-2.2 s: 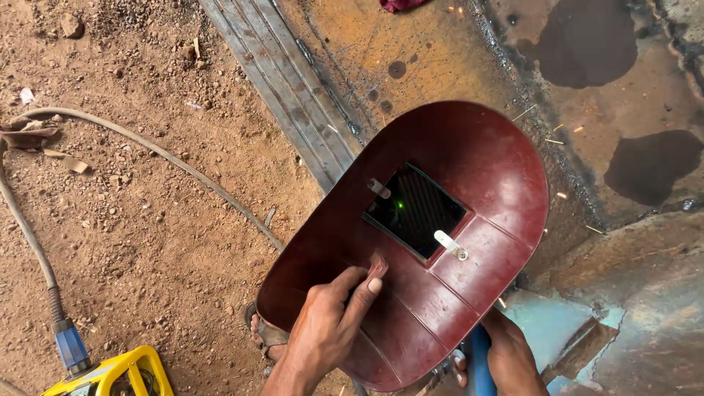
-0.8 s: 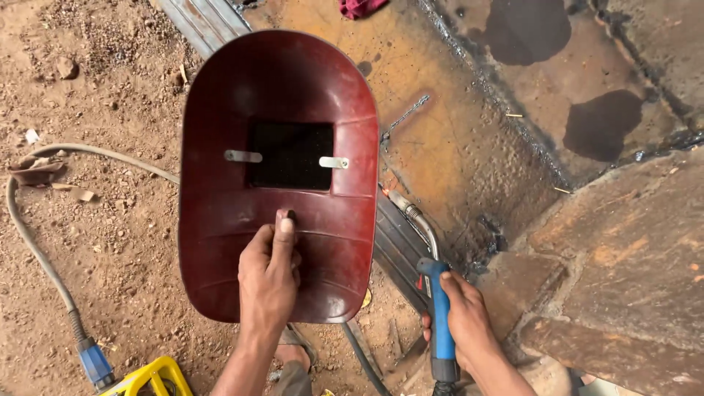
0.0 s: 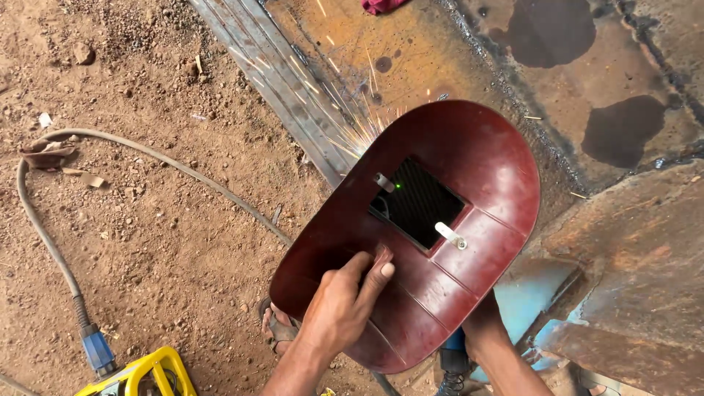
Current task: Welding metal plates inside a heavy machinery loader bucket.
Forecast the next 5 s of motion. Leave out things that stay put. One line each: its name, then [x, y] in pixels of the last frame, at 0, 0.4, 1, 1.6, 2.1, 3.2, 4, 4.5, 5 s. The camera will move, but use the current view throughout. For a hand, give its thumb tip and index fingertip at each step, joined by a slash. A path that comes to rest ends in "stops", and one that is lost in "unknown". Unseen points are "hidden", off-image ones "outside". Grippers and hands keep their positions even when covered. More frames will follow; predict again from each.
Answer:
dark red handheld welding shield: [409, 234] [406, 235] [402, 232] [402, 231] [402, 231] [399, 228] stops
left hand: [389, 261]/[377, 273] [386, 262]/[375, 282] [382, 258]/[370, 275] [380, 258]/[372, 273] [379, 257]/[370, 274] [376, 256]/[369, 275] [373, 253]/[367, 267] [372, 254]/[366, 273] [372, 252]/[362, 275]
right hand: [452, 274]/[447, 268] [450, 272]/[441, 269] [449, 276]/[443, 272] [450, 272]/[443, 265] [448, 270]/[441, 264] [445, 268]/[439, 263] [442, 269]/[438, 262] [446, 265]/[441, 260] [444, 262]/[439, 255]

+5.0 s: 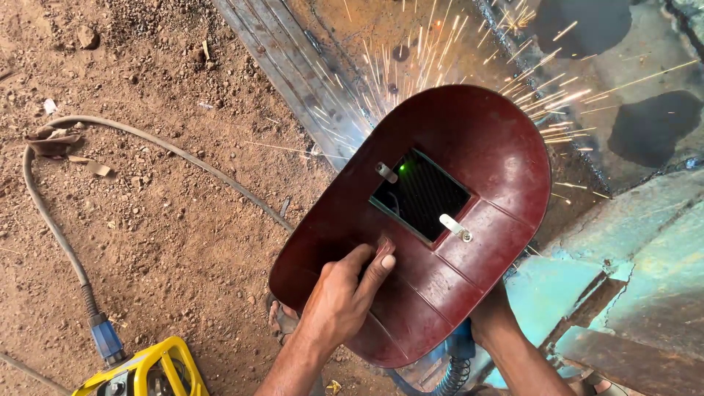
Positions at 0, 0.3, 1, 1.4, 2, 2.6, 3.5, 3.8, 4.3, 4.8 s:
dark red handheld welding shield: [415, 225] [414, 224] [414, 222] [411, 222] [407, 217] [277, 156] [418, 212] [416, 212] [412, 211] [411, 208]
blue-handled MIG welding torch: [462, 328] [461, 328] [462, 326] [460, 325] [458, 321] [451, 263] [452, 340] [452, 338] [452, 335] [453, 332]
left hand: [390, 253]/[378, 275] [387, 254]/[382, 273] [387, 252]/[378, 258] [386, 250]/[376, 268] [382, 245]/[374, 252] [284, 200]/[304, 225] [389, 244]/[381, 257] [388, 245]/[380, 256] [385, 244]/[377, 267] [384, 242]/[374, 261]

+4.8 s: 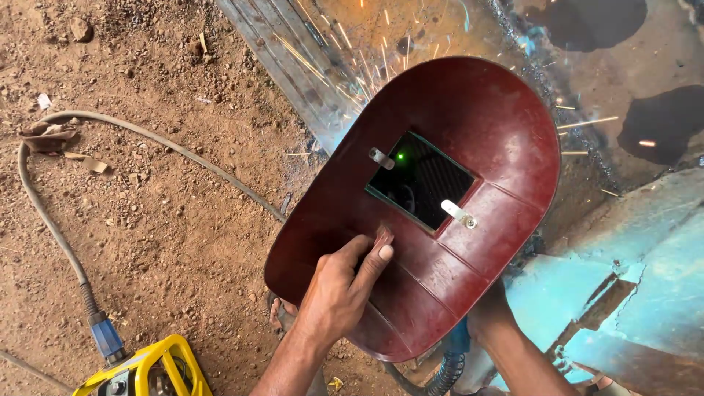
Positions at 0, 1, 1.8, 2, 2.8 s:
dark red handheld welding shield: [417, 210] [418, 207] [414, 206] [393, 197] [275, 175]
blue-handled MIG welding torch: [458, 334] [458, 334] [457, 330] [454, 309] [487, 227]
left hand: [389, 245]/[378, 264] [389, 244]/[377, 267] [386, 241]/[379, 261] [367, 235]/[363, 239] [280, 218]/[298, 243]
right hand: [457, 257]/[449, 247] [454, 259]/[448, 248] [451, 251]/[444, 242] [453, 248]/[446, 239] [485, 219]/[473, 205]

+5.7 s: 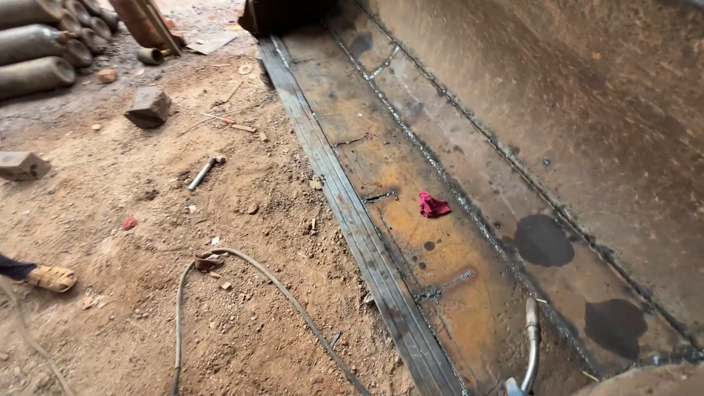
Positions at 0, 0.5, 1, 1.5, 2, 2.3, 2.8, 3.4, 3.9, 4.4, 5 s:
dark red handheld welding shield: hidden hidden outside [343, 320] [351, 315] [368, 315] [424, 341] [419, 338] stops
blue-handled MIG welding torch: hidden outside [492, 365] [472, 364] [474, 364] [473, 365] outside [488, 395] stops

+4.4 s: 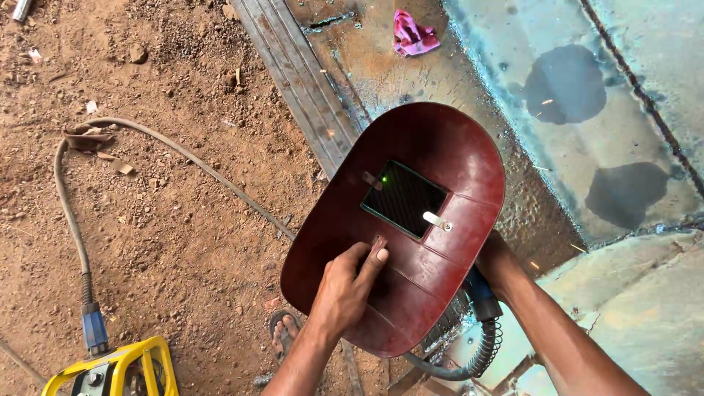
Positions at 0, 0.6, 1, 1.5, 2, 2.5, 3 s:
dark red handheld welding shield: [395, 230] [394, 230] [391, 228] [392, 229] [327, 192] [284, 181] [381, 210]
blue-handled MIG welding torch: [475, 283] [474, 282] [473, 280] [473, 277] [458, 229] [455, 235] [467, 261]
left hand: [383, 250]/[377, 254] [383, 249]/[377, 257] [381, 249]/[374, 257] [379, 248]/[375, 257] [336, 219]/[342, 234] [286, 205]/[302, 226] [368, 231]/[365, 237]
right hand: [459, 234]/[449, 241] [465, 229]/[451, 236] [464, 230]/[449, 235] [464, 227]/[449, 229] [461, 211]/[446, 221] [455, 216]/[438, 221] [462, 224]/[448, 227]

